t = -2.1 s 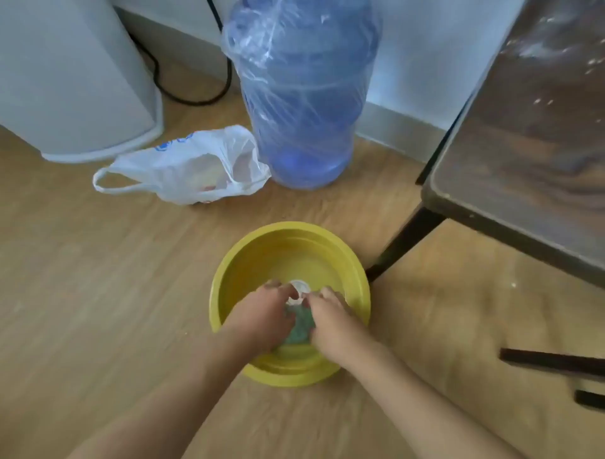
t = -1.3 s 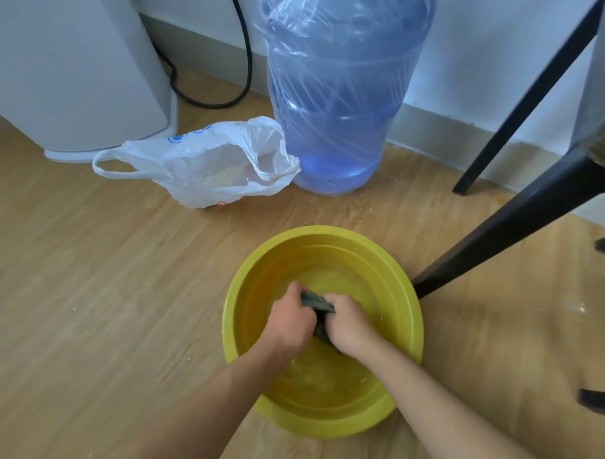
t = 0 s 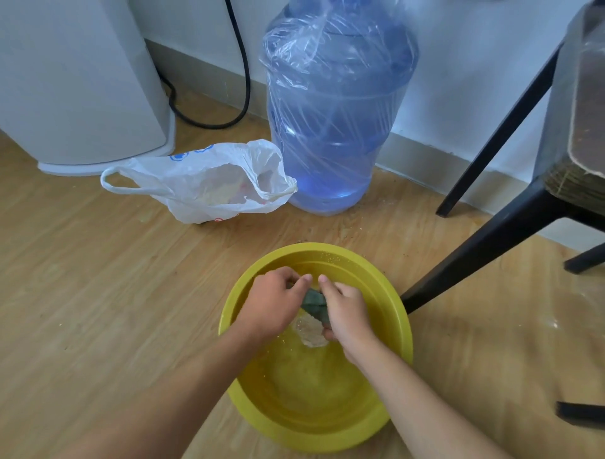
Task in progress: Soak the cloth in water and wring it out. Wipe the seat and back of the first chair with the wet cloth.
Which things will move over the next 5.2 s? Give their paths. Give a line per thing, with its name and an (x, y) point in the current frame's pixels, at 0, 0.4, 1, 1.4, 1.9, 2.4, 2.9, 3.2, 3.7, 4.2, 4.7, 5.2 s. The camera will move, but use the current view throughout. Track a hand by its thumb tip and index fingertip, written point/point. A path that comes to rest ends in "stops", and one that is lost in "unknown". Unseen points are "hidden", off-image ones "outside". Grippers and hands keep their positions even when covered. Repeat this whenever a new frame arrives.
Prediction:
green cloth: (316, 306) (350, 270) (558, 56) outside outside outside outside outside outside outside outside outside
left hand: (310, 270)/(306, 290) (316, 263)/(298, 299) outside outside (581, 46)/(570, 53) (561, 67)/(600, 41) (588, 53)/(602, 39) (521, 77)/(527, 89) (516, 62)/(528, 75) (556, 64)/(572, 73) (505, 66)/(529, 97) (560, 43)/(567, 83)
right hand: (317, 271)/(308, 295) (316, 276)/(318, 298) (562, 39)/(519, 28) unknown

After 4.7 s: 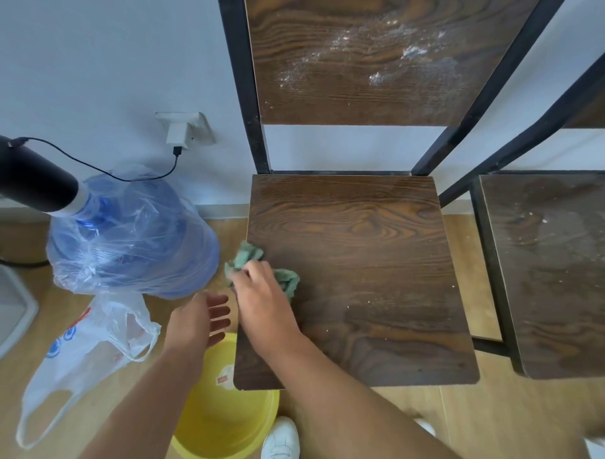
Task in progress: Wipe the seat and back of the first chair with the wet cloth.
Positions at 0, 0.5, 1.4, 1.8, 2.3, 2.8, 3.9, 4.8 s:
green cloth: (257, 265) (393, 284) (249, 321) (360, 319) (269, 327) (338, 353) (407, 311) (431, 223)
left hand: (209, 298)/(230, 303) (222, 292)/(239, 298) (198, 322)/(207, 326) (244, 326)/(238, 320) (216, 326)/(223, 324) (228, 320)/(225, 312) (232, 343)/(239, 323) (215, 292)/(219, 278)
right hand: (250, 293)/(239, 272) (415, 314)/(400, 288) (236, 335)/(226, 329) (395, 341)/(383, 332) (270, 357)/(257, 352) (347, 375)/(341, 367) (399, 332)/(396, 322) (432, 244)/(439, 241)

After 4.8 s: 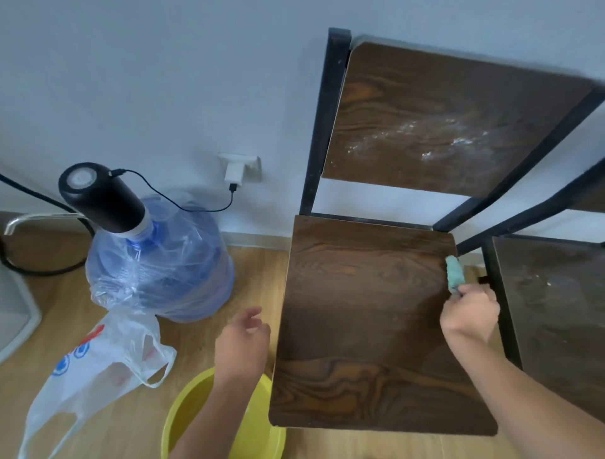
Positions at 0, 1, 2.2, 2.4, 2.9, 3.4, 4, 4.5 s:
green cloth: (456, 275) (463, 206) (389, 165) (420, 90) (369, 91) (371, 106) (487, 155) (438, 203)
left hand: (263, 322)/(264, 308) (312, 142)/(307, 138) (325, 67)/(337, 87) (327, 65)/(337, 83) (327, 67)/(336, 84) (329, 63)/(336, 82) (327, 64)/(330, 82) (352, 51)/(343, 72)
right hand: (456, 295)/(462, 292) (486, 202)/(488, 197) (373, 173)/(368, 164) (414, 97)/(423, 83) (359, 100)/(356, 104) (351, 110)/(343, 121) (496, 157)/(491, 154) (440, 218)/(437, 200)

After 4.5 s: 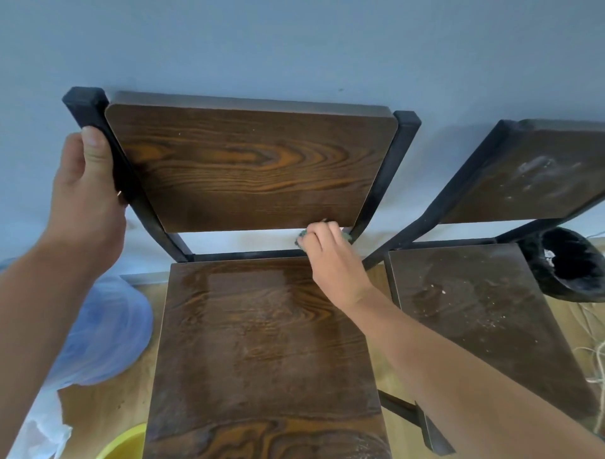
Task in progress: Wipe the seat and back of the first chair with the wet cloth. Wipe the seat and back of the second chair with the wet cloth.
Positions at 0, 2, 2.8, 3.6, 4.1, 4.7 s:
green cloth: (308, 238) hidden (334, 270) (508, 296) (438, 285) (501, 262)
left hand: (88, 122)/(121, 133) (87, 131)/(121, 153) (95, 134)/(127, 142) (408, 302)/(401, 298) (395, 299)/(408, 306) (397, 274)/(394, 282)
right hand: (314, 253)/(305, 236) (126, 85)/(117, 63) (343, 266)/(351, 254) (512, 287)/(514, 282) (446, 303)/(443, 278) (524, 285)/(512, 254)

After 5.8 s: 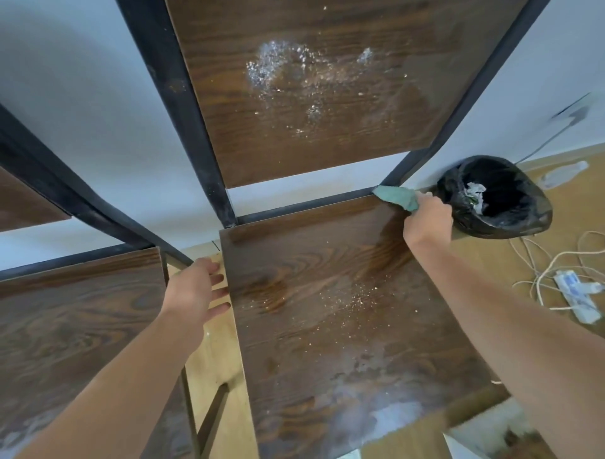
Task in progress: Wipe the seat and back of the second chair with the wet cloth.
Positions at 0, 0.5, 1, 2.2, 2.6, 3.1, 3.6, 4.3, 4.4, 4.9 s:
green cloth: (399, 197) (333, 201) (269, 216) (230, 303) (421, 246) (243, 354) (434, 284) (252, 352) (227, 374) (417, 336)
left hand: (209, 262)/(220, 264) (190, 256)/(205, 257) (184, 264)/(201, 264) (202, 295)/(210, 300) (219, 304)/(228, 289) (190, 302)/(200, 288) (217, 312)/(222, 300) (193, 378)/(217, 331) (186, 383)/(209, 336) (231, 385)/(236, 350)
right hand: (422, 215)/(422, 200) (334, 206)/(341, 197) (282, 247)/(266, 241) (248, 323)/(237, 318) (449, 271)/(439, 264) (212, 369)/(207, 371) (465, 321)/(454, 309) (246, 398)/(230, 380) (228, 403)/(211, 397) (444, 362)/(433, 352)

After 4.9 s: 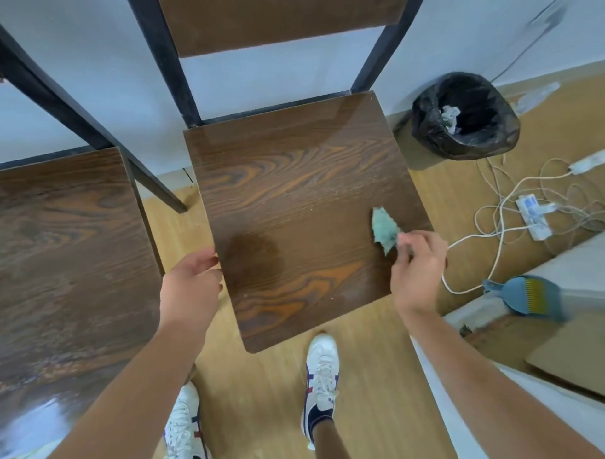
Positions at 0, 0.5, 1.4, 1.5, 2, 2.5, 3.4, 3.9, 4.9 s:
green cloth: (385, 230) (317, 260) (432, 236) (394, 247) (228, 328) (316, 180) outside outside outside
left hand: (210, 276)/(213, 248) (222, 292)/(209, 265) (222, 282)/(219, 272) (219, 282)/(217, 272) (210, 275)/(220, 262) (207, 246)/(211, 234) outside outside outside
right hand: (409, 250)/(399, 242) (337, 286)/(326, 271) (444, 257)/(439, 243) (406, 270)/(397, 256) (260, 332)/(243, 325) (339, 191)/(333, 177) outside outside outside

